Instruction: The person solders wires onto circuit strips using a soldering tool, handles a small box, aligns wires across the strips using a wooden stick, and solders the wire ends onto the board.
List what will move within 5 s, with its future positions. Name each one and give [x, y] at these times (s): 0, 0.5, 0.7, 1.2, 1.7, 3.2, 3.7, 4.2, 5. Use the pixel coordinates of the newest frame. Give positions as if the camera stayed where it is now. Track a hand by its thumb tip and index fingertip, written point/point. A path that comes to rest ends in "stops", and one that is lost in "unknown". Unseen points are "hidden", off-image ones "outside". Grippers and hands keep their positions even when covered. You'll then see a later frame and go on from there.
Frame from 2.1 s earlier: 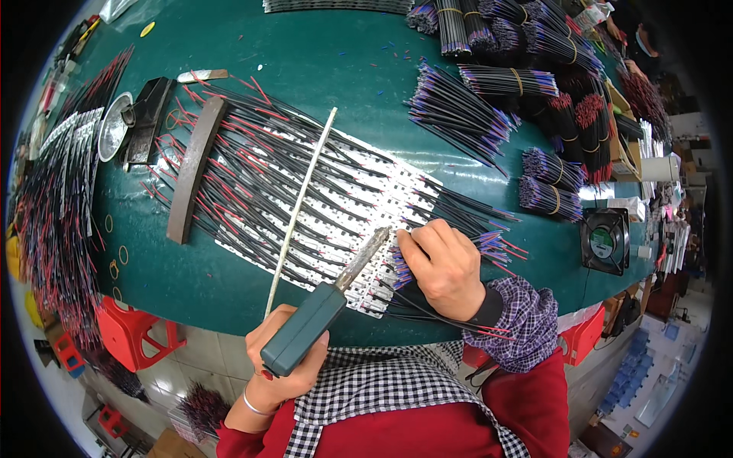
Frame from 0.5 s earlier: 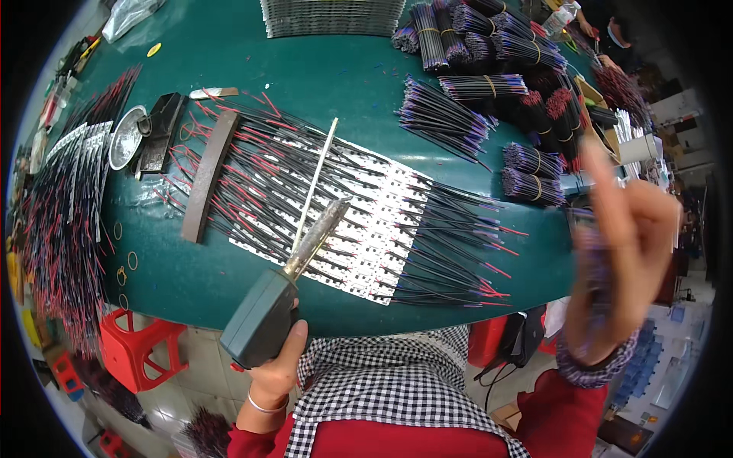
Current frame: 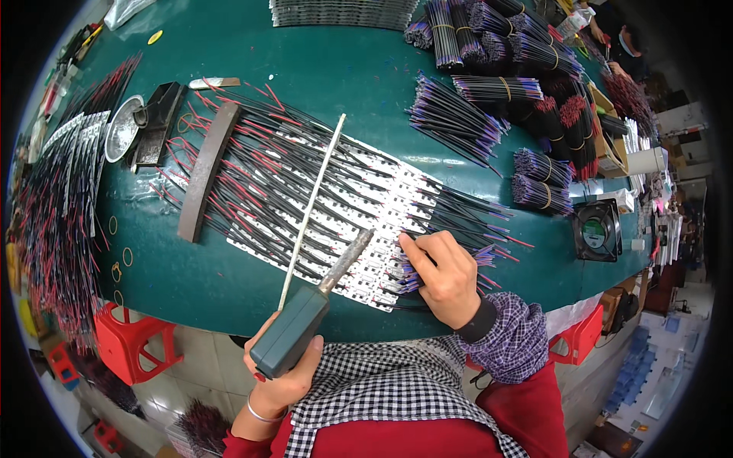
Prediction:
dark green soldering gun: [302, 311] [331, 311] [331, 312] [322, 320] [334, 316] [327, 324] [315, 332] [330, 326] [328, 331]
left hand: [315, 338]/[306, 316] [333, 337]/[330, 324] [333, 337]/[330, 326] [326, 347]/[322, 332] [335, 343]/[330, 331] [328, 348]/[326, 338] [325, 353]/[322, 344] stops
right hand: [419, 266]/[407, 238] [419, 269]/[406, 245] [413, 268]/[406, 245] [413, 269]/[407, 246] [409, 269]/[404, 247] [408, 279]/[402, 257] stops

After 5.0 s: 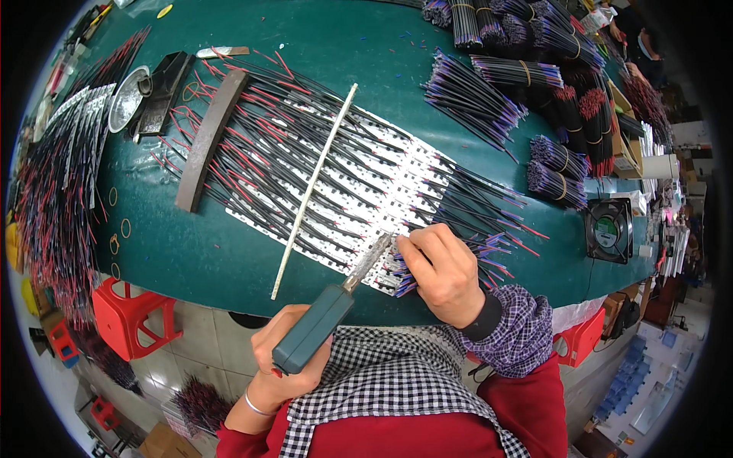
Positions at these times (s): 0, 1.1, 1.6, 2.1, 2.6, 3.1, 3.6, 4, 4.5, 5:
dark green soldering gun: [325, 311] [297, 316] [318, 318] [318, 320] [319, 321] [315, 327] [289, 326] [302, 329] [315, 331] [314, 330]
handful of black wires with purple tips: [455, 261] [457, 275] [448, 271] [447, 271] [447, 272] [444, 273] [458, 290] [446, 282] stops
left hand: [323, 338]/[321, 323] [311, 342]/[303, 323] [321, 343]/[318, 329] [320, 345]/[318, 336] [318, 349]/[316, 336] [318, 351]/[314, 340] [306, 350]/[296, 328] [313, 354]/[306, 339] [317, 356]/[316, 348] [317, 354]/[315, 344]
right hand: [411, 263]/[406, 240] [420, 270]/[405, 234] [408, 273]/[400, 250] [406, 273]/[399, 252] [412, 274]/[398, 252] [406, 274]/[397, 253] [417, 279]/[412, 244] [407, 281]/[400, 261] stops

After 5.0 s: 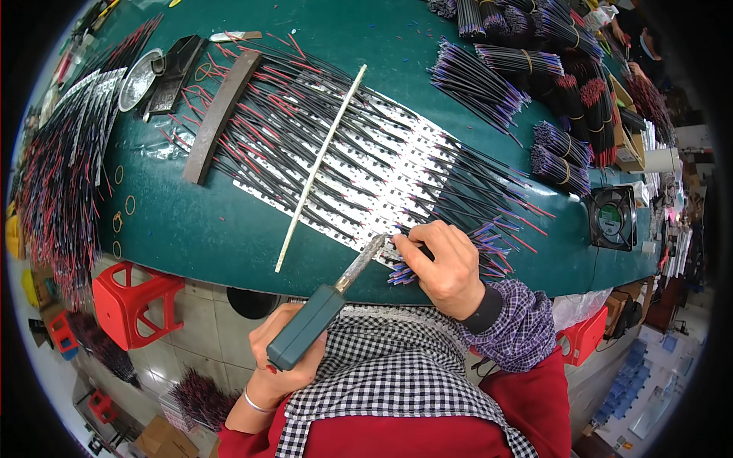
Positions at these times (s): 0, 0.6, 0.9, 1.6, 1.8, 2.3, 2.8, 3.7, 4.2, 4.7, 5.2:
dark green soldering gun: [317, 309] [305, 319] [318, 316] [219, 368] [258, 334] [302, 323] [309, 321] [299, 330] [313, 329] [217, 312] [157, 158]
handful of black wires with purple tips: [451, 255] [451, 257] [450, 260] [450, 263] [460, 283] [443, 272] [442, 269] [440, 268] [440, 272] [439, 270] [453, 279]
left hand: [320, 334]/[318, 323] [313, 338]/[310, 327] [318, 339]/[315, 328] [253, 370]/[238, 356] [278, 354]/[266, 336] [310, 347]/[306, 333] [314, 344]/[309, 336] [309, 348]/[306, 337] [312, 350]/[307, 338] [252, 334]/[230, 308] [151, 164]/[165, 175]
right hand: [411, 257]/[404, 239] [411, 259]/[404, 241] [409, 263]/[402, 243] [408, 267]/[402, 246] [419, 276]/[405, 247] [400, 272]/[394, 252] [399, 273]/[393, 253] [400, 275]/[392, 255] [399, 277]/[390, 257] [397, 277]/[390, 255] [411, 277]/[401, 250]

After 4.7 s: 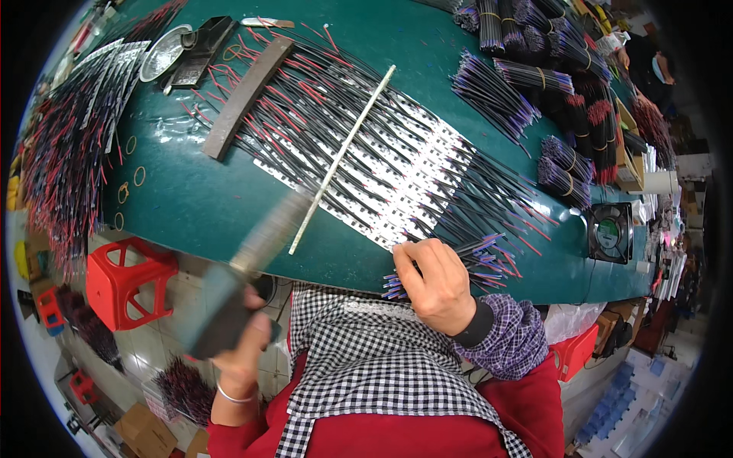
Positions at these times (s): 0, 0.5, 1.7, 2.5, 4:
dark green soldering gun: [227, 292] [178, 133] stops
thin pale wooden stick: [338, 158] [338, 158] [308, 280] [312, 266] [437, 241]
handful of black wires with purple tips: [448, 268] [463, 276] [494, 103] [480, 123] [454, 109]
left hand: [258, 319]/[238, 290] [171, 140]/[182, 153] [275, 338]/[276, 331] [281, 309]/[285, 283] [411, 273]/[439, 235]
right hand: [407, 273]/[403, 251] [422, 272]/[416, 245] [475, 105]/[477, 102] [465, 114]/[465, 111] [423, 121]/[426, 118]

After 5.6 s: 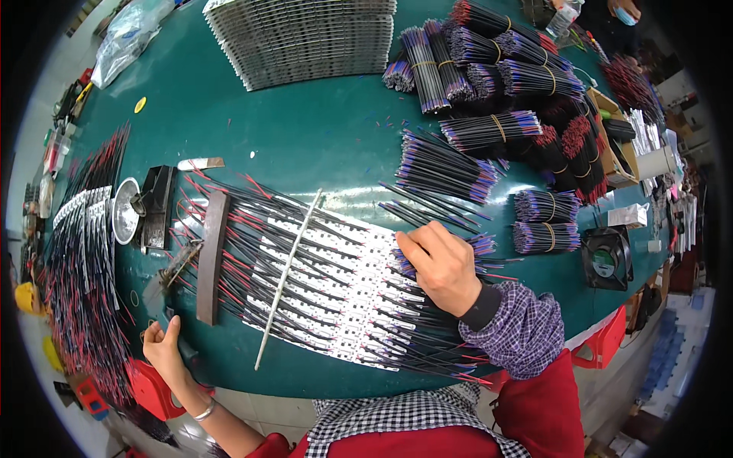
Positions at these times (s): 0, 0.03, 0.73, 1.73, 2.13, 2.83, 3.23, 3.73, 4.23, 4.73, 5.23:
dark green soldering gun: [161, 291] [155, 293] [323, 306] [335, 302] [308, 311] [335, 306] [129, 359] [327, 304] [336, 303] [329, 302] [339, 298]
left hand: [171, 319]/[160, 322] [171, 321]/[161, 321] [337, 340]/[325, 319] [338, 338]/[331, 325] [325, 351]/[315, 332] [334, 339]/[328, 326] [191, 380]/[164, 331] [337, 341]/[327, 324] [339, 336]/[332, 323] [336, 334]/[328, 317] [342, 328]/[338, 316]

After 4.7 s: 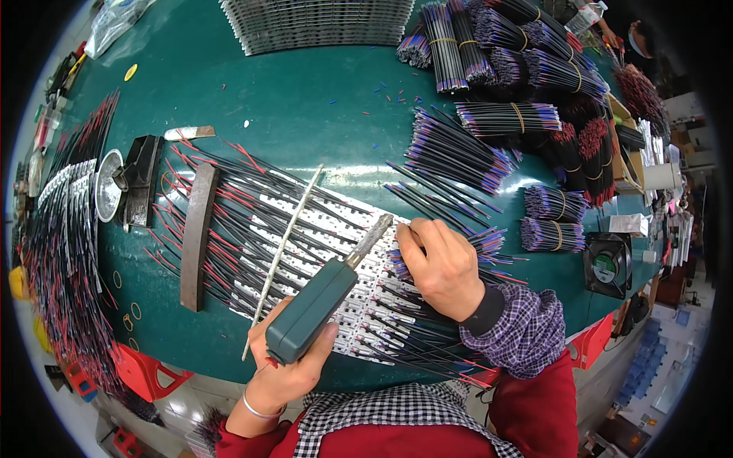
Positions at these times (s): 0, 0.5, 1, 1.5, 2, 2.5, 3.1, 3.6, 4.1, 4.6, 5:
dark green soldering gun: [325, 291] [336, 287] [278, 306] [283, 300] [323, 304] [323, 303] [324, 306] [323, 308] [325, 303] [295, 310] [306, 319]
handful of black wires with purple tips: [449, 252] [450, 249] [450, 249] [457, 260] [450, 260] [450, 260] [451, 256] [449, 256] [455, 267] [462, 279] [447, 274]
left hand: [331, 326]/[324, 307] [338, 320]/[334, 306] [304, 348]/[281, 307] [295, 348]/[273, 303] [329, 335]/[321, 317] [327, 335]/[319, 318] [327, 336]/[320, 321] [324, 340]/[317, 325] [327, 335]/[322, 323] [310, 345]/[299, 327] [316, 349]/[307, 330]
right hand: [413, 250]/[406, 229] [414, 250]/[406, 227] [413, 248]/[411, 230] [422, 260]/[409, 227] [412, 261]/[404, 240] stops

